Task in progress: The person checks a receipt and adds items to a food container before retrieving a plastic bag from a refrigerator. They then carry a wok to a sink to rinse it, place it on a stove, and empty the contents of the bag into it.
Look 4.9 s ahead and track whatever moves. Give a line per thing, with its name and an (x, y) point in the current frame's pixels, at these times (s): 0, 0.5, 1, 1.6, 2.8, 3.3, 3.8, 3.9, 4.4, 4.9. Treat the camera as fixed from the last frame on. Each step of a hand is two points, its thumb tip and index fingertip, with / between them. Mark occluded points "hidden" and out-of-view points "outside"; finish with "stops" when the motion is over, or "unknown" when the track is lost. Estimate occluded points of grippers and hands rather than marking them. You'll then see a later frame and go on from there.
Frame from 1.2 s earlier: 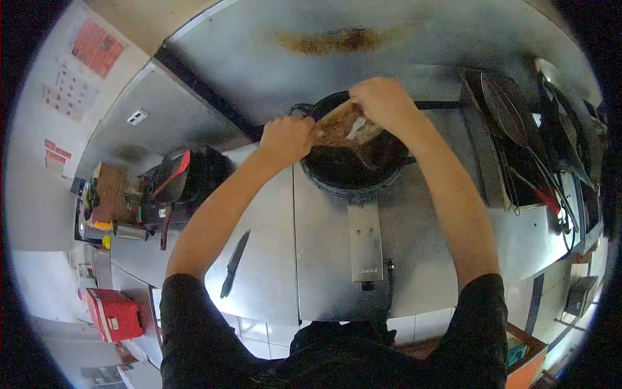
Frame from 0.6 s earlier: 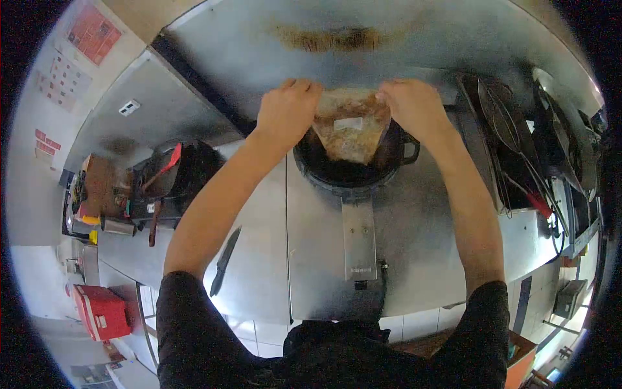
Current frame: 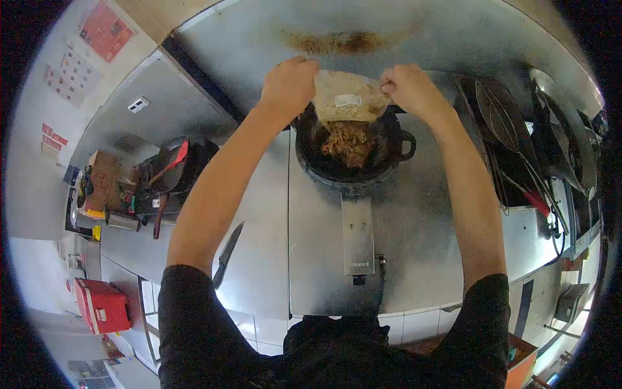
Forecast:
clear plastic food bag: (349, 97) (340, 81) (343, 128) (336, 43) (300, 214) (315, 168) (317, 121) (314, 120) (351, 170) (549, 260)
left hand: (311, 73)/(314, 68) (298, 52)/(296, 49) (337, 72)/(334, 70) (249, 291)/(252, 287) (273, 215)/(294, 212) (316, 187)/(316, 171) (313, 150)/(317, 136) (309, 150)/(311, 136) (351, 191)/(347, 177) (535, 289)/(532, 279)
right hand: (385, 82)/(389, 82) (375, 62)/(377, 57) (332, 97)/(343, 68) (344, 15)/(361, 20) (320, 230)/(311, 221) (378, 285)/(381, 266) (400, 377)/(414, 370) (406, 380)/(419, 373) (469, 368)/(480, 359) (518, 342)/(527, 332)

